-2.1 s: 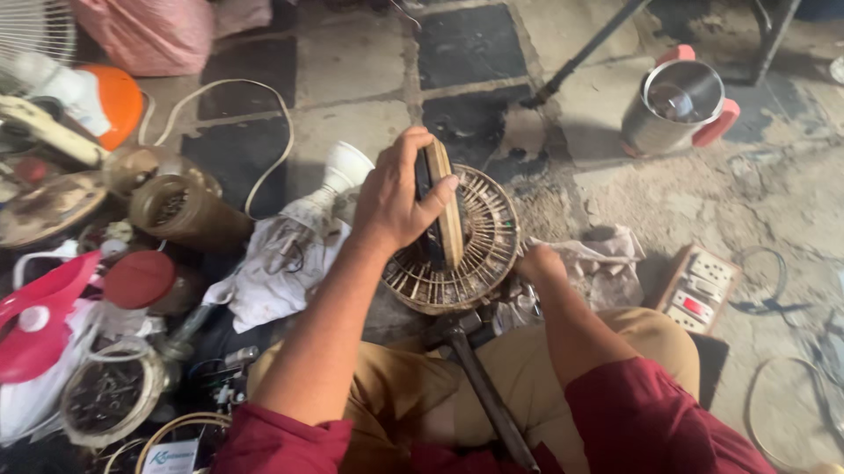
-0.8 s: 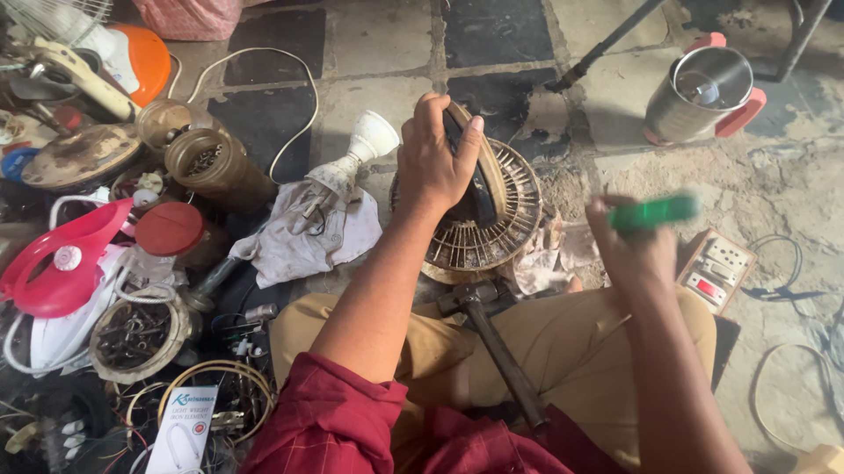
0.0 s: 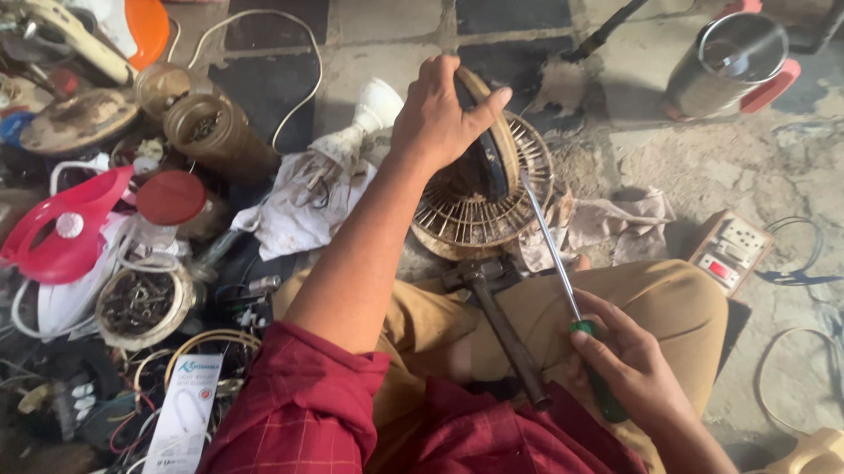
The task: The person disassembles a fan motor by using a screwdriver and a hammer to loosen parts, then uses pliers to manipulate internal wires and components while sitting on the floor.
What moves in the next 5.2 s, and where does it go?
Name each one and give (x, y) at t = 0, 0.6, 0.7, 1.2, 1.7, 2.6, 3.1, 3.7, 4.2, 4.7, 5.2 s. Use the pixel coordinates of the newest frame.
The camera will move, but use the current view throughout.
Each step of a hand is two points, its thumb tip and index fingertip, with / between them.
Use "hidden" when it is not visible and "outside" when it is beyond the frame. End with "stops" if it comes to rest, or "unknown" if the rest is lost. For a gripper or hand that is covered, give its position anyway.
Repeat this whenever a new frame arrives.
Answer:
round blue fan motor: (485, 138) (478, 141) (480, 140) (484, 142) (484, 143) (487, 133) (483, 131) (486, 125) (486, 140) (500, 111) (511, 101)
long green-handled screwdriver: (572, 303) (586, 307) (587, 311) (595, 313) (595, 312) (588, 312) (576, 305) (535, 307) (628, 294) (637, 230) (605, 75)
left hand: (504, 99)/(453, 62) (502, 103)/(451, 57) (496, 107)/(449, 63) (499, 108)/(448, 63) (498, 108)/(448, 61) (506, 172)/(438, 56) (499, 168)/(440, 59) (505, 160)/(445, 55) (490, 177)/(453, 58) (477, 167)/(520, 22) (492, 139)/(519, 57)
right hand: (576, 335)/(569, 295) (614, 353)/(599, 314) (612, 350)/(594, 312) (638, 345)/(603, 322) (635, 342)/(598, 319) (609, 326)/(579, 302) (590, 317)/(576, 303) (527, 321)/(517, 327) (632, 338)/(620, 324) (616, 276)/(606, 254) (575, 108)/(579, 102)

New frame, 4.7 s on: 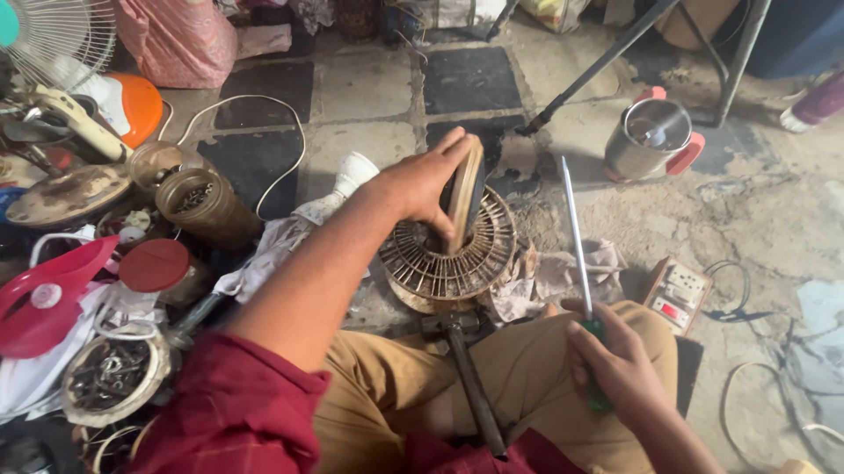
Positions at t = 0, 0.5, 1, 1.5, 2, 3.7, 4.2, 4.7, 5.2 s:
round blue fan motor: (463, 194) (471, 185) (467, 198) (467, 199) (466, 201) (475, 214) (463, 208) (461, 199) (455, 201)
long green-handled screwdriver: (584, 287) (544, 161) (618, 216) (615, 245) (606, 258) hidden (624, 245) (501, 187) (485, 181)
left hand: (447, 239)/(473, 128) (458, 216)/(474, 153) (452, 160)/(422, 146) (475, 155)/(430, 126) (480, 163)/(441, 140) (488, 183)/(459, 183) (474, 160)/(447, 168) (477, 150)/(443, 157) (458, 161)/(455, 147)
right hand: (573, 328)/(563, 309) (523, 190)/(526, 184) (632, 251)/(634, 240) (632, 278)/(631, 255) (622, 272)/(631, 280) (586, 273)/(595, 279) (633, 254)/(641, 253) (481, 203)/(502, 181) (461, 220)/(482, 181)

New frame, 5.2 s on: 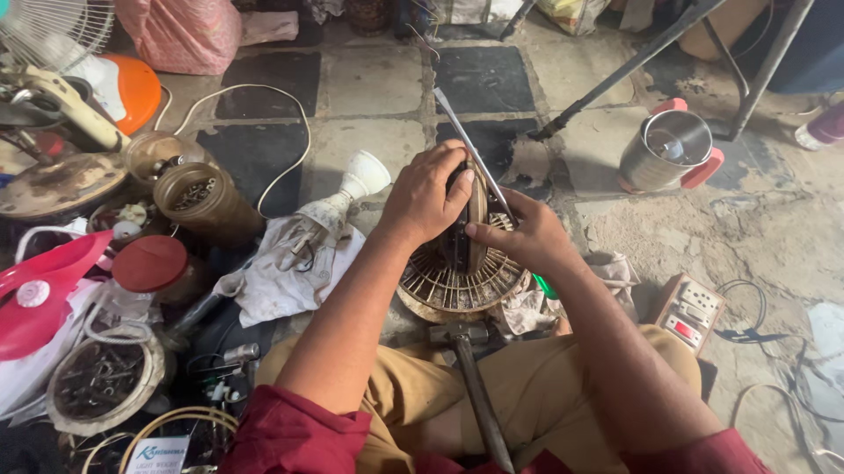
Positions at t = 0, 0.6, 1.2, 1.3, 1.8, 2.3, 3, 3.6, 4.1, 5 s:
round blue fan motor: (464, 213) (474, 219) (471, 201) (458, 196) (461, 204) (463, 209) (455, 207) (462, 203) (460, 198) (461, 208)
long green-handled screwdriver: (498, 198) (549, 167) (564, 160) (577, 218) (550, 301) stops
steel hammer with metal handle: (476, 392) (476, 392) (476, 392) (476, 392) (476, 392) (491, 403) (526, 407) (615, 298) (573, 297) (591, 288)
left hand: (469, 172)/(465, 155) (497, 200)/(446, 191) (475, 147)/(500, 152) (458, 141)/(482, 147) (475, 174)/(467, 136) (440, 265)/(483, 171) (411, 258)/(481, 165) (436, 257)/(484, 155) (431, 262)/(481, 155) (442, 266)/(480, 159)
right hand: (469, 234)/(493, 191) (519, 217)/(532, 196) (542, 169)/(546, 178) (554, 221)/(561, 221) (539, 277)/(551, 268) (472, 393)/(477, 358) (541, 445)/(520, 369) (597, 277)/(600, 278) (548, 283)/(559, 275) (573, 271)/(589, 263)

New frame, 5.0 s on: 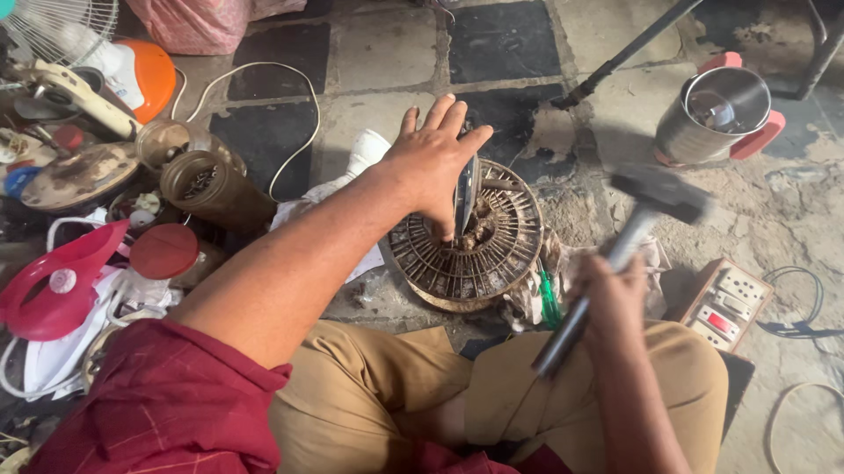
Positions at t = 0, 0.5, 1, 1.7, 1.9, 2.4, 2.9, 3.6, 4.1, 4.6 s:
round blue fan motor: (464, 182) (468, 185) (470, 188) (460, 178) (450, 177) (440, 173) (432, 175) (479, 189) (492, 193) (489, 195)
steel hammer with metal handle: (609, 270) (629, 278) (629, 271) (625, 266) (561, 264) (548, 243) (575, 232) (559, 218) (605, 258) (603, 296)
left hand: (442, 245)/(486, 126) (448, 247)/(493, 137) (453, 244)/(487, 134) (441, 238)/(469, 131) (432, 239)/(462, 130) (427, 235)/(453, 130) (412, 244)/(442, 141) (439, 244)/(497, 186) (465, 266)/(515, 157) (459, 264)/(506, 158)
right hand: (590, 251)/(610, 242) (607, 254)/(613, 248) (595, 257)/(602, 248) (603, 249)/(617, 245) (534, 263)/(540, 251) (534, 239)/(544, 229) (548, 223)/(556, 223) (529, 209)/(541, 207) (568, 245)/(579, 240) (572, 287)/(583, 275)

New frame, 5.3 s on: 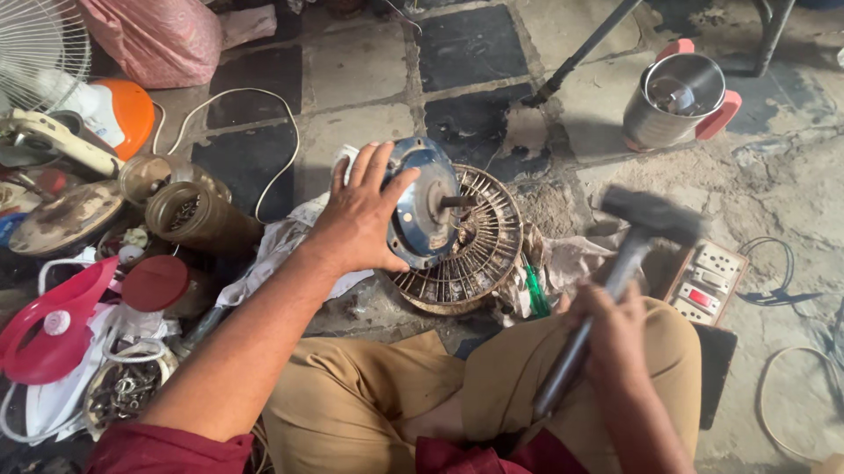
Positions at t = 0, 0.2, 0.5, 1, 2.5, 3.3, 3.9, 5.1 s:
round blue fan motor: (421, 201) (414, 203) (420, 204) (443, 204) (417, 202) (406, 193) (406, 188) (412, 192)
steel hammer with metal handle: (604, 303) (619, 284) (575, 292) (570, 297) (567, 288) (592, 246) (583, 259) (599, 223)
left hand: (402, 274)/(413, 170) (399, 272)/(404, 174) (410, 279)/(416, 181) (432, 281)/(455, 174) (413, 265)/(423, 171) (408, 259)/(404, 162) (409, 258)/(409, 150) (409, 257)/(415, 149)
right hand: (578, 287)/(589, 279) (590, 273)/(610, 266) (551, 287)/(564, 274) (546, 291)/(558, 278) (547, 282)/(549, 271) (571, 234)/(584, 224) (562, 248)/(573, 235) (570, 230)/(581, 215)

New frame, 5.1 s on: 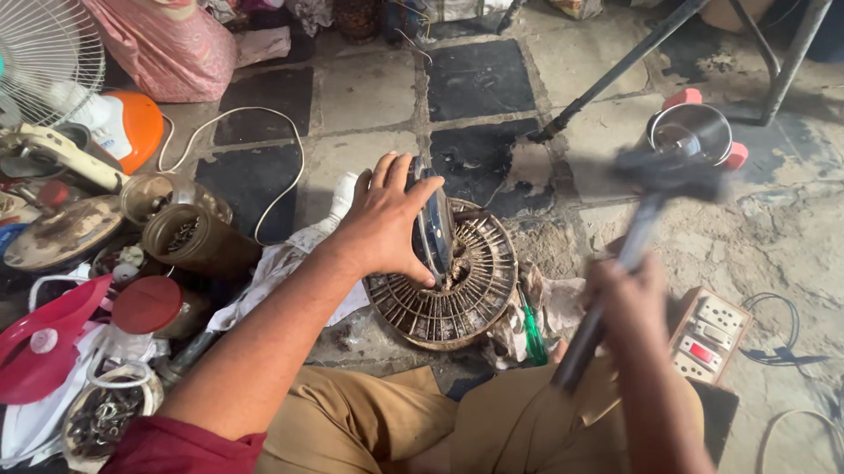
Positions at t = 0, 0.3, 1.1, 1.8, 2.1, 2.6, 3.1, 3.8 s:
round blue fan motor: (433, 221) (431, 221) (429, 220) (440, 218) (435, 215) (384, 225) (389, 252) (424, 267)
steel hammer with metal handle: (622, 267) (593, 301) (573, 295) (566, 293) (556, 289) (520, 300) stops
left hand: (425, 287)/(440, 178) (421, 290)/(441, 181) (419, 291)/(443, 182) (457, 194)/(423, 142) (413, 186)/(407, 168) (322, 200)/(334, 188) (323, 240)/(336, 236) (371, 258)/(369, 246)
right hand: (591, 272)/(603, 257) (567, 289)/(570, 277) (555, 293)/(563, 276) (556, 283)/(564, 283) (541, 282)/(567, 271) (473, 246)/(483, 233) (451, 228)/(449, 234) (480, 245)/(486, 257)

